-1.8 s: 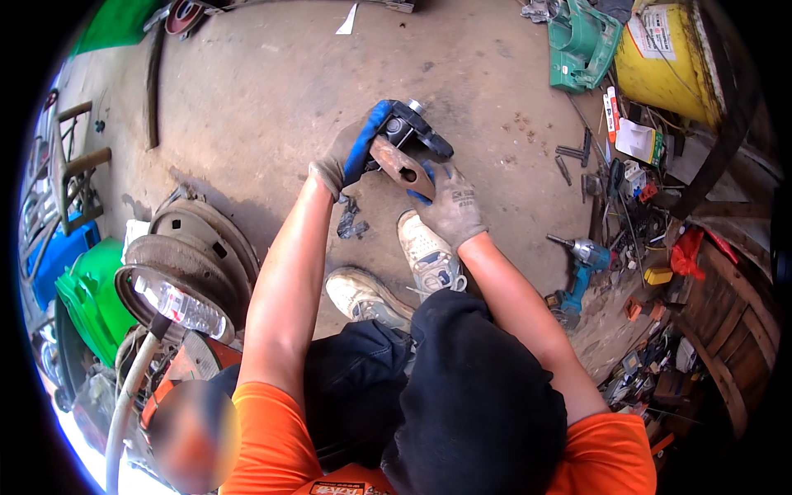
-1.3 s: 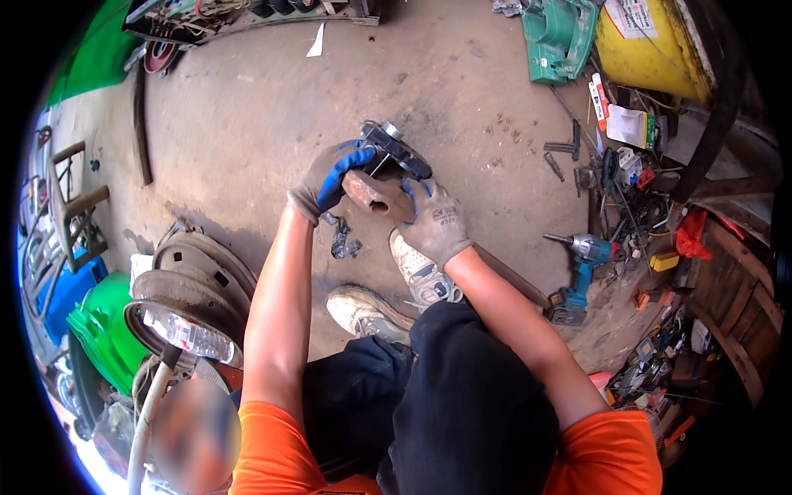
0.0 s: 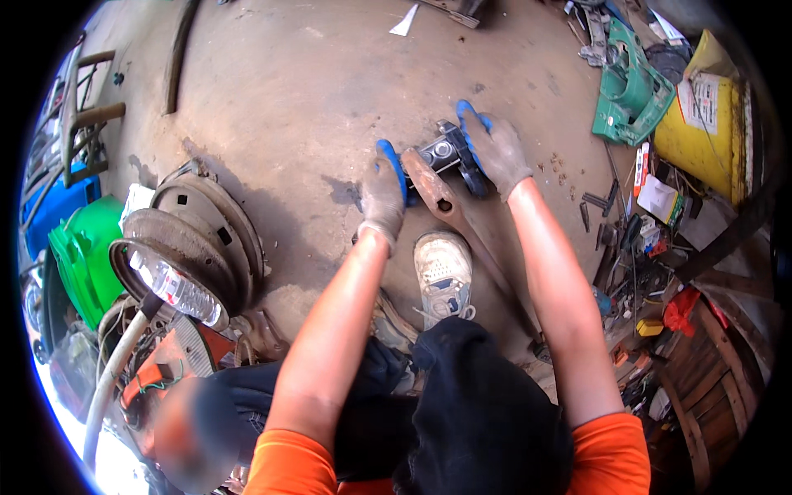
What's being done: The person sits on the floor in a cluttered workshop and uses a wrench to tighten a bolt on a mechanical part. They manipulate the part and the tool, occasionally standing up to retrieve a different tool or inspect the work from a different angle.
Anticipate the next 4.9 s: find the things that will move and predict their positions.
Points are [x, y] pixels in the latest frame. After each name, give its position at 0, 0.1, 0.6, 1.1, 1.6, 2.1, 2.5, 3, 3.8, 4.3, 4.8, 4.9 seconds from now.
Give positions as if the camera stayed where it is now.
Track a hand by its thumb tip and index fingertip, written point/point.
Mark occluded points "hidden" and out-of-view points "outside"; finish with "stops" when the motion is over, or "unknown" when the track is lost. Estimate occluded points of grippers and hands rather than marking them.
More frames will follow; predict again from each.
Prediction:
black gearbox housing with metal shaft: [448, 153] [454, 152] [458, 151] [471, 149] [467, 145] [450, 154] [445, 158] [416, 166] [422, 177] [457, 158] [455, 172] [460, 176]
large rusty pipe wrench: [464, 229] [464, 229] [464, 229] [464, 229] [464, 229] [464, 229] [474, 238] [454, 245] [431, 236] [465, 226] [472, 233] [477, 233]
left hand: [385, 144]/[396, 160] [386, 150]/[399, 164] [395, 166]/[411, 171] [428, 169]/[420, 156] [426, 174]/[418, 159] [394, 147]/[388, 137] [457, 180]/[440, 150] [413, 192]/[405, 155] [401, 198]/[398, 160] [439, 180]/[435, 133] [438, 189]/[439, 135] [441, 190]/[444, 141]
right hand: [462, 109]/[469, 137] [464, 108]/[470, 136] [461, 102]/[468, 125] [472, 106]/[472, 124] [479, 110]/[478, 125] [465, 111]/[469, 131] [458, 116]/[461, 134] [424, 135]/[439, 146] [424, 257]/[451, 219] [436, 238]/[476, 199] [438, 240]/[483, 203] [441, 240]/[487, 204]

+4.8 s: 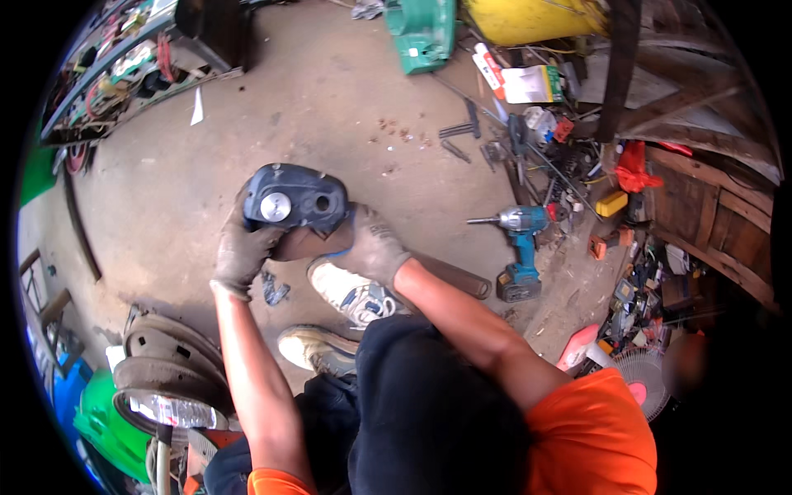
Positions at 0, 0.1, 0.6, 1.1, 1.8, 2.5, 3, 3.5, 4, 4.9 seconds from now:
black gearbox housing with metal shaft: [295, 200] [299, 201] [299, 200] [309, 205] [306, 218] [301, 203] [300, 200] [299, 206] [303, 208] [302, 222]
large rusty pipe wrench: [337, 241] [339, 240] [377, 252] [377, 252] [377, 252] [377, 252] [349, 241] [349, 238] [383, 248] [383, 248]
claw hammer with wooden handle: [510, 178] [510, 178] [510, 178] [516, 173] [435, 165] [413, 185] stops
green and black screwdriver: [517, 136] [517, 136] [517, 136] [517, 136] hidden hidden hidden hidden [529, 125] outside
left hand: [286, 224]/[266, 180] [290, 223]/[272, 182] [287, 221]/[271, 186] [290, 231]/[277, 191] [292, 240]/[278, 196] [291, 222]/[278, 184] [294, 217]/[280, 178] [290, 228]/[272, 181] [264, 231]/[263, 181] [242, 310]/[101, 123]
right hand: [324, 262]/[351, 204] [326, 261]/[354, 203] [497, 185]/[512, 180] [506, 188]/[524, 176] [427, 166]/[425, 145] [368, 210]/[360, 191] [350, 248]/[360, 187] [337, 246]/[348, 180] [510, 126]/[523, 115] [247, 275]/[187, 197]

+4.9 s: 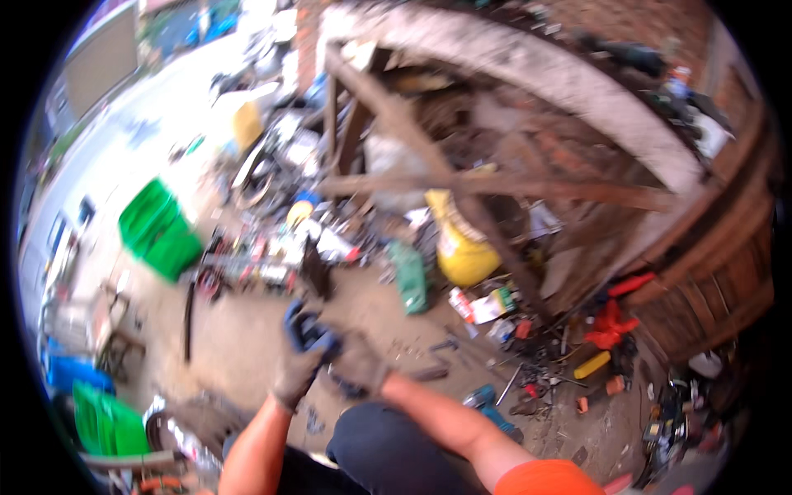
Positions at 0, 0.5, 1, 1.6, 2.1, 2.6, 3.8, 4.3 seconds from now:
green and black screwdriver: [317, 337] [291, 347] [297, 315] [285, 284] hidden hidden [309, 328] [311, 362]
silver adjustable wrench: hidden hidden hidden hidden hidden hidden [360, 295] [383, 340]
left hand: [330, 336]/[308, 295] [272, 310]/[280, 300] [284, 304]/[275, 297] [249, 250]/[249, 267] [201, 208]/[213, 227] [183, 197]/[196, 213] [301, 307]/[315, 315] [323, 351]/[333, 334]
right hand: [325, 350]/[316, 325] [288, 349]/[285, 331] [267, 243]/[270, 250] [195, 218]/[204, 224] [163, 218]/[166, 219] [188, 230]/[190, 231] [351, 286]/[350, 306] [379, 327]/[368, 341]

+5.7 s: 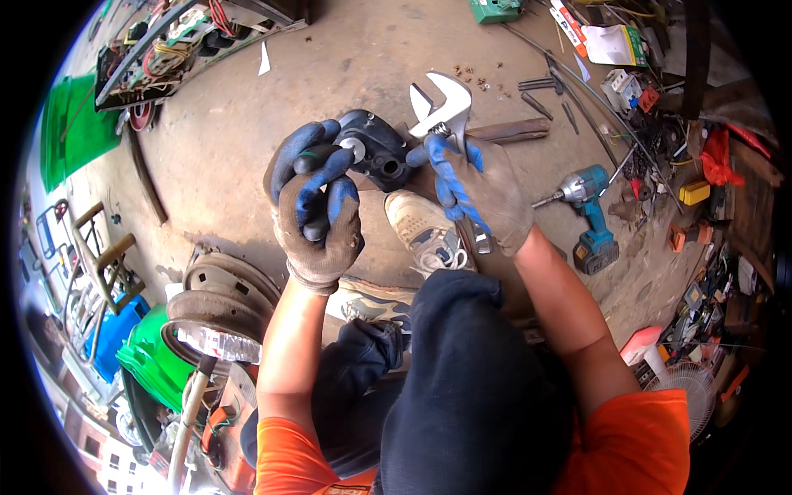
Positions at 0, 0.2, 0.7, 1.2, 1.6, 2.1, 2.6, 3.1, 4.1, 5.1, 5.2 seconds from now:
green and black screwdriver: [316, 192] [321, 191] [331, 158] [325, 158] [327, 150] [338, 146] [341, 145] [345, 146] [375, 189] [406, 188] [405, 188]
silver adjustable wrench: [454, 148] [450, 141] [404, 179] [348, 243] [333, 226] [342, 168] [344, 167] [339, 173] hidden hidden hidden
left hand: [346, 185]/[341, 157] [351, 183]/[346, 154] [338, 182]/[346, 144] [334, 182]/[344, 152] [341, 179]/[345, 144] [347, 175]/[354, 145] [355, 177]/[359, 148] [354, 183]/[354, 147] [392, 190]/[386, 134] [424, 182]/[421, 130] [420, 183]/[419, 132]
right hand: [432, 148]/[418, 162] [428, 132]/[411, 153] [393, 151]/[369, 156] [339, 201]/[320, 237] [323, 199]/[308, 214] [311, 188]/[299, 194] [318, 185]/[296, 196] [306, 193]/[305, 205] [346, 200]/[337, 186] [381, 160]/[342, 187] [369, 159]/[340, 184]

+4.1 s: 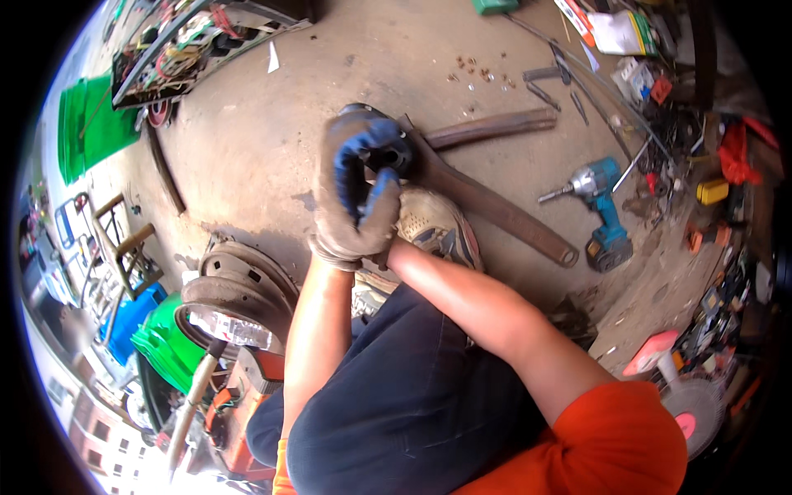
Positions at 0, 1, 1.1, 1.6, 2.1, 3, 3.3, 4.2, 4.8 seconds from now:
green and black screwdriver: [361, 179] [393, 178] [393, 179] [423, 193] [320, 200] [341, 157] [335, 160] [332, 174] [327, 181]
silver adjustable wrench: hidden hidden hidden [377, 198] [357, 212] [340, 199] [341, 199] [335, 201] [333, 189]
left hand: [380, 181]/[371, 127] [410, 173]/[403, 122] [407, 173]/[401, 124] [444, 186]/[444, 149] [336, 205]/[338, 164] [329, 174]/[316, 123] [331, 183]/[310, 120] [343, 197]/[335, 164] [360, 204]/[362, 186]
right hand: [347, 192]/[340, 180] [380, 153]/[346, 181] [368, 153]/[344, 177] [364, 204]/[378, 223] [325, 228]/[330, 228] [309, 209]/[315, 233] [316, 202]/[314, 230] [305, 218]/[303, 227] [305, 201]/[298, 216]

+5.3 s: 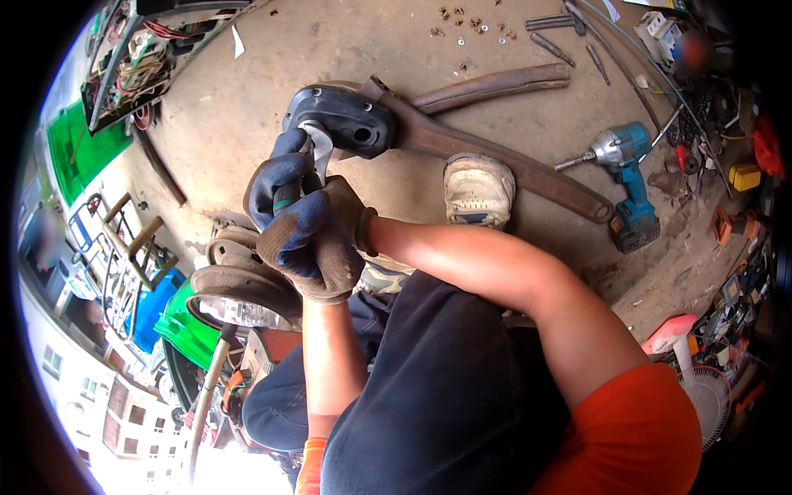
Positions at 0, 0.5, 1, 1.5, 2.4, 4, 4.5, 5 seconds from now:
green and black screwdriver: [287, 192] [288, 192] [287, 194] [293, 194] [286, 174] hidden hidden hidden
silver adjustable wrench: [321, 161] [324, 158] [324, 158] [324, 157] [452, 140] [383, 35] [397, 16] [350, 38]
left hand: [327, 194]/[312, 189] [317, 193]/[306, 184] [339, 186]/[334, 192] [328, 196]/[320, 187] [282, 195]/[240, 145] [354, 153]/[329, 111] [368, 120]/[329, 81] [371, 157]/[317, 110]
right hand: [292, 187]/[295, 202] [288, 216]/[295, 207] [291, 214]/[296, 207] [309, 201]/[317, 205] [435, 94]/[417, 122] [413, 21]/[407, 2] outside [348, 3]/outside

